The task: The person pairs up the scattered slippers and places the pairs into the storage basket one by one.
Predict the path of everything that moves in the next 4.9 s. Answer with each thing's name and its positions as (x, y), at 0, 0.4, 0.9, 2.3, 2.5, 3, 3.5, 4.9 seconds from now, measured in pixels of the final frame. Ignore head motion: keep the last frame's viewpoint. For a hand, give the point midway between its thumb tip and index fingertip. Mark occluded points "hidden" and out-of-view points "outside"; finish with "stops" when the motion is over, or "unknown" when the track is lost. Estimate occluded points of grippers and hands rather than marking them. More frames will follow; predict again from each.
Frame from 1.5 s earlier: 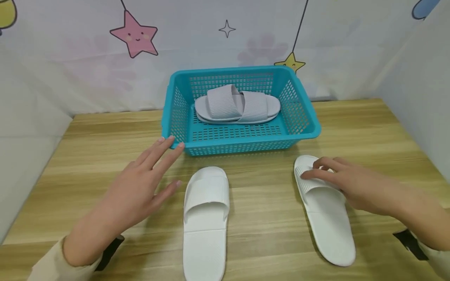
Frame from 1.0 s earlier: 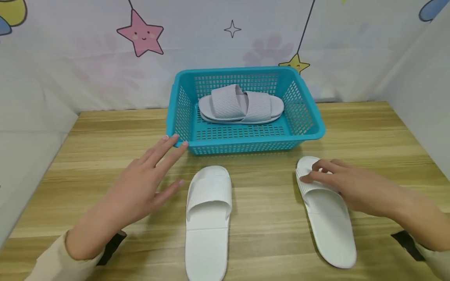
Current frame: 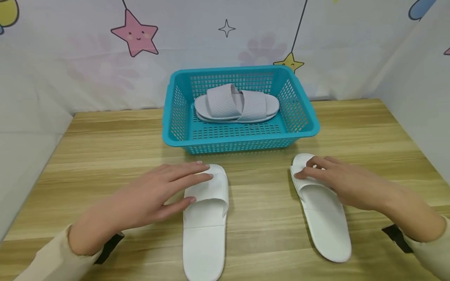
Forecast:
white slipper: (205, 219) (205, 219) (205, 219) (205, 219) (205, 219) (205, 219) (207, 219) (218, 211)
left hand: (200, 186) (203, 190) (196, 190) (197, 190) (199, 191) (200, 193) (202, 191) (197, 200)

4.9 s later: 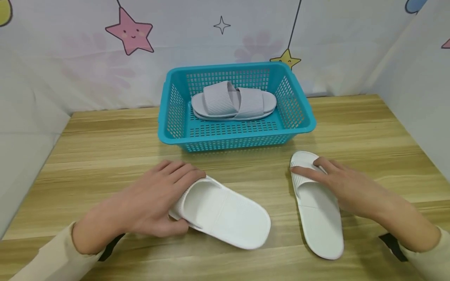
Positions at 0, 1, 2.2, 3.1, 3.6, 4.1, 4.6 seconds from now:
white slipper: (214, 208) (211, 195) (209, 193) (215, 192) (215, 194) (220, 195) (225, 195)
white slipper: (318, 205) (309, 204) (283, 190) (288, 186) (282, 192) (273, 193) (257, 197)
left hand: (194, 197) (189, 192) (188, 191) (194, 191) (194, 194) (199, 195) (205, 195)
right hand: (310, 180) (309, 182) (291, 182) (300, 182) (292, 186) (278, 190) (265, 192)

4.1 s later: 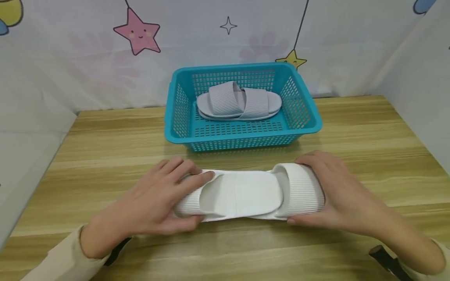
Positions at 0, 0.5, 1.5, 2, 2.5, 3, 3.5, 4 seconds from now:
white slipper: (226, 194) (232, 195) (234, 197) (234, 196) (235, 198) (241, 188) (250, 179) (251, 171)
white slipper: (279, 194) (263, 197) (246, 200) (243, 200) (244, 202) (251, 195) (259, 186) (260, 177)
left hand: (205, 194) (211, 194) (218, 195) (226, 191) (228, 192) (219, 178) (185, 161) (180, 160)
right hand: (285, 191) (272, 192) (251, 193) (245, 195) (244, 197) (253, 190) (264, 183) (266, 175)

